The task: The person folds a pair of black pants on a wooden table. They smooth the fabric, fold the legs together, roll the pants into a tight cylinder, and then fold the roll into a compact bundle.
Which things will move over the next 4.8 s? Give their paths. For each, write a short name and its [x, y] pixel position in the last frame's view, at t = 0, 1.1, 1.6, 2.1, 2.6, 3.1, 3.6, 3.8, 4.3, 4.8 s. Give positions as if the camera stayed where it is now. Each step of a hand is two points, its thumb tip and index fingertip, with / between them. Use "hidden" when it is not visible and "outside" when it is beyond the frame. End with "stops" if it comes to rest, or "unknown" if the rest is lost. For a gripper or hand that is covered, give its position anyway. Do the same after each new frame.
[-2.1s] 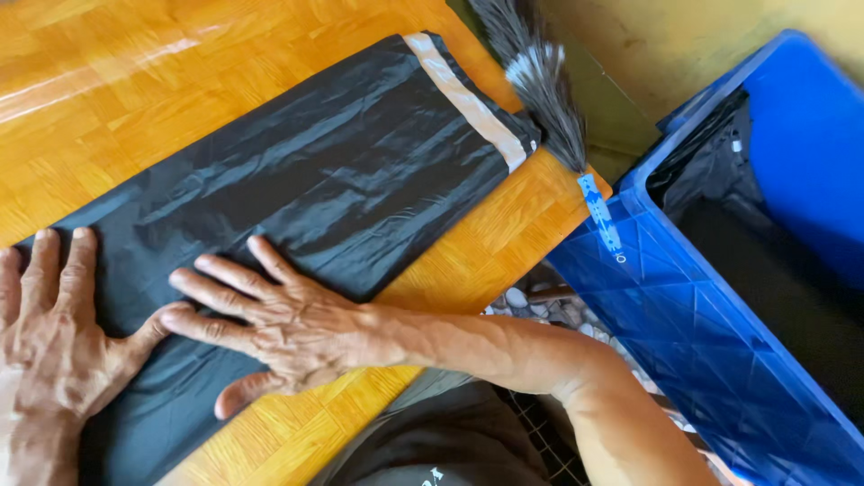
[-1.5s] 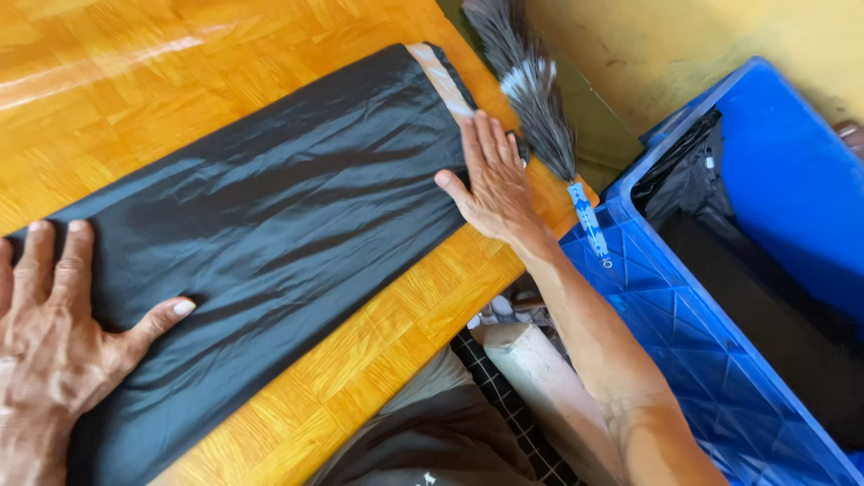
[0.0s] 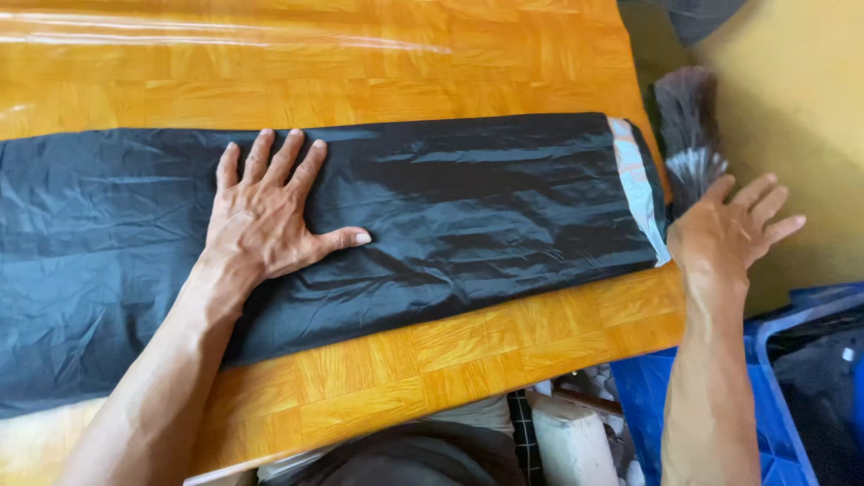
black pants with reflective stripes: [290, 243] [332, 228] [363, 197] [351, 207] [330, 240] [369, 220] [323, 239] [294, 239] [338, 236] [327, 235]
left hand: [365, 240]/[321, 144] [363, 236]/[320, 142] [356, 233]/[316, 141] [360, 234]/[318, 142] [358, 229]/[331, 142] [361, 237]/[321, 142] [373, 233]/[327, 143] [355, 235]/[306, 138] [323, 186]/[304, 136] [215, 159]/[162, 125]
right hand: [709, 220]/[733, 183] [442, 170]/[467, 119] [563, 129]/[591, 103] [572, 126]/[609, 110] [325, 290]/[354, 193] [422, 269]/[450, 187] [553, 233]/[592, 190] [406, 217]/[412, 131] [308, 162]/[316, 117] [285, 186]/[300, 131]

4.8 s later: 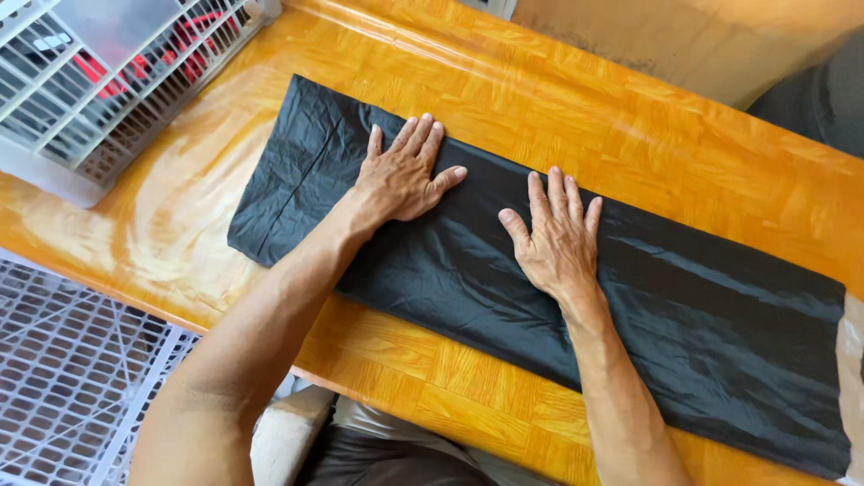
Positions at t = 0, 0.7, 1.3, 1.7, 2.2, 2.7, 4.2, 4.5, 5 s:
black pants with reflective stripes: [506, 263] [505, 260] [502, 261] [503, 257] [509, 262] [531, 264] [523, 272] [524, 270] [529, 279]
left hand: [468, 167]/[440, 128] [419, 152]/[375, 109] [413, 154]/[365, 112] [433, 164]/[390, 109] [442, 258]/[415, 190] [346, 205]/[302, 165] [474, 333]/[476, 305] [513, 197]/[557, 151] [507, 224]/[509, 201]
right hand: [503, 209]/[532, 174] [504, 215]/[532, 177] [504, 213]/[532, 177] [497, 215]/[533, 177] [499, 218]/[532, 177] [498, 217]/[534, 176] [592, 261]/[600, 243] [602, 266]/[626, 239] [625, 269]/[610, 248]

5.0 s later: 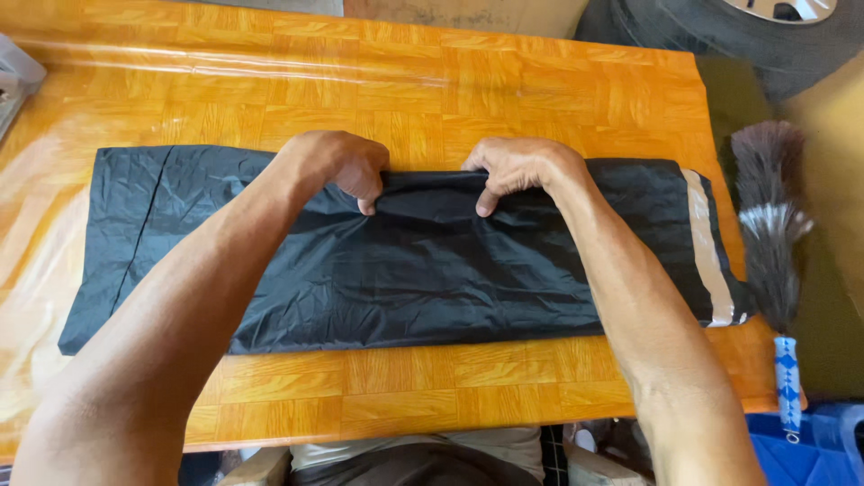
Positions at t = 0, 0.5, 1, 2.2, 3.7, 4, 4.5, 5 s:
black pants with reflective stripes: [412, 257] [461, 120] [389, 252] [381, 254] [376, 257] [399, 255] [383, 259] [383, 255]
left hand: [368, 214]/[366, 190] [303, 104]/[339, 112] [360, 295]/[359, 299] [335, 287]/[342, 234] [385, 289]/[383, 225] [383, 220]/[344, 154] [298, 175]/[262, 140] [286, 168]/[195, 144]
right hand: [488, 214]/[472, 199] [593, 135]/[569, 144] [465, 347]/[464, 278] [372, 254]/[395, 175] [493, 204]/[513, 158] [492, 203]/[514, 159] [539, 200]/[574, 159] [540, 200]/[577, 159]

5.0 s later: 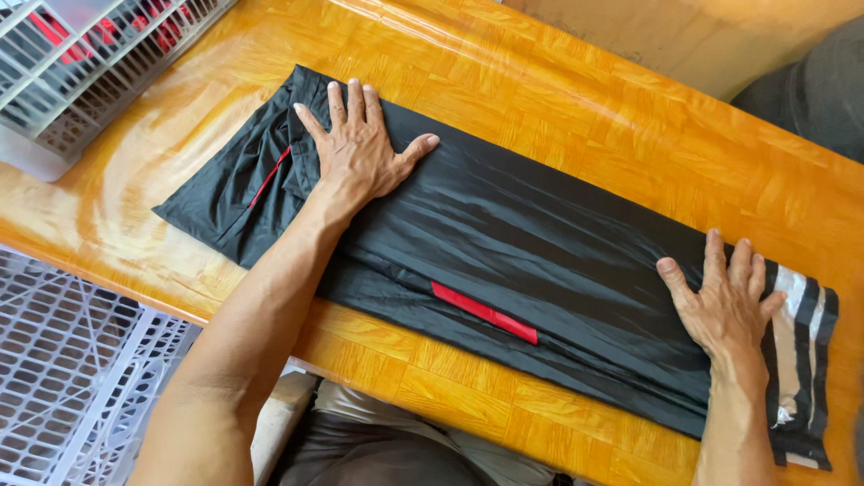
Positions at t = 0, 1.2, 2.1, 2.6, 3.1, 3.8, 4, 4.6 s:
black pants with reflective stripes: [486, 250] [501, 249] [489, 242] [491, 244] [479, 278] [471, 282] [454, 277] [448, 277]
left hand: [438, 137]/[367, 86] [487, 238]/[486, 220] [528, 317]/[544, 282] [548, 355]/[540, 282] [536, 367]/[517, 324] [409, 309]/[394, 274] [349, 277]/[344, 249] [330, 262]/[304, 258]
right hand: [665, 260]/[716, 234] [503, 248]/[534, 189] [531, 234]/[546, 166] [568, 236]/[579, 219] [521, 339]/[524, 319] [510, 341]/[508, 308] [504, 339]/[493, 302] [485, 361]/[483, 308]

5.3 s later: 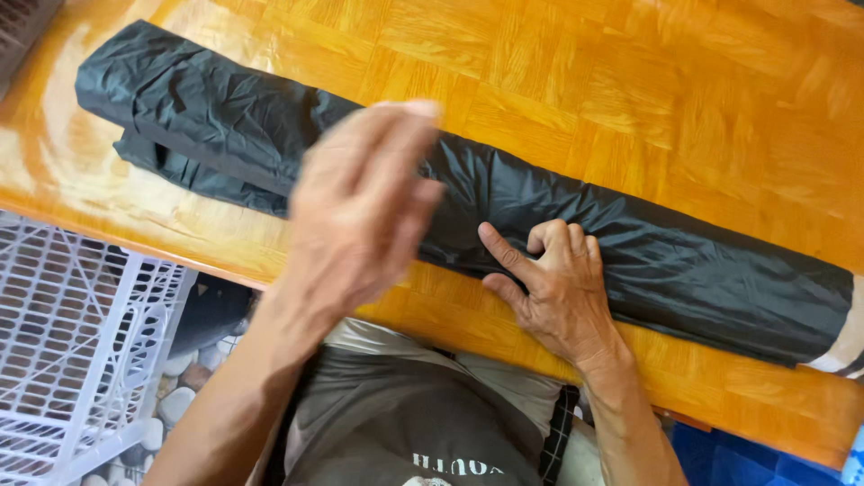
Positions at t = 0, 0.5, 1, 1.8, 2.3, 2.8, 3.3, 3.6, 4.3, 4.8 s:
black pants with reflective stripes: [452, 200] [478, 206] [505, 214] [535, 227] [530, 224] [524, 223] [552, 226] [555, 229] [466, 213] [483, 215]
left hand: [434, 177]/[428, 113] [510, 236]/[530, 171] [522, 280]/[538, 181] [522, 309]/[550, 200] [517, 268]/[539, 207] [515, 267]/[538, 202] [566, 268]/[587, 195] [568, 270]/[592, 196] [563, 262]/[580, 194] [479, 207]/[473, 135]
right hand: [486, 280]/[483, 230] [479, 281]/[498, 248] [531, 343]/[559, 307] [589, 310]/[635, 270] [738, 404]/[820, 379] [558, 223]/[597, 169] [605, 235]/[640, 178] [749, 264]/[798, 236] [525, 213]/[564, 152] [512, 223]/[546, 160]

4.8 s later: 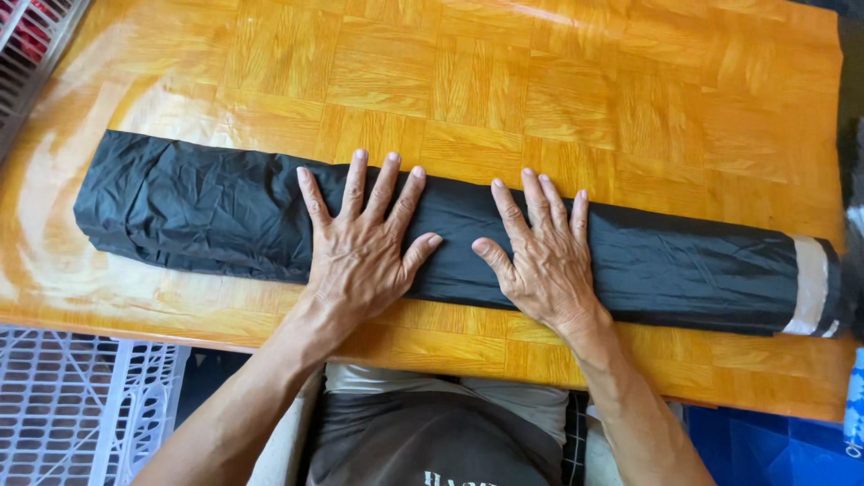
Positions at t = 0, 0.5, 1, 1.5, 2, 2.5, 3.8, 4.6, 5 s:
black pants with reflective stripes: [445, 243] [426, 242] [412, 242] [410, 241] [415, 245] [399, 240] [441, 236] [486, 243] [515, 242]
left hand: [439, 236]/[422, 172] [407, 225]/[395, 165] [359, 213]/[337, 152] [324, 193]/[282, 141] [278, 188]/[223, 135] [224, 174]/[203, 129] [482, 267]/[477, 182] [476, 273]/[467, 182] [531, 264]/[519, 183]
right hand: [474, 245]/[494, 182] [387, 254]/[407, 173] [362, 249]/[385, 168] [323, 244]/[321, 176] [308, 264]/[315, 176] [272, 264]/[264, 182] [449, 261]/[478, 181] [628, 256]/[674, 197] [674, 255]/[747, 211]

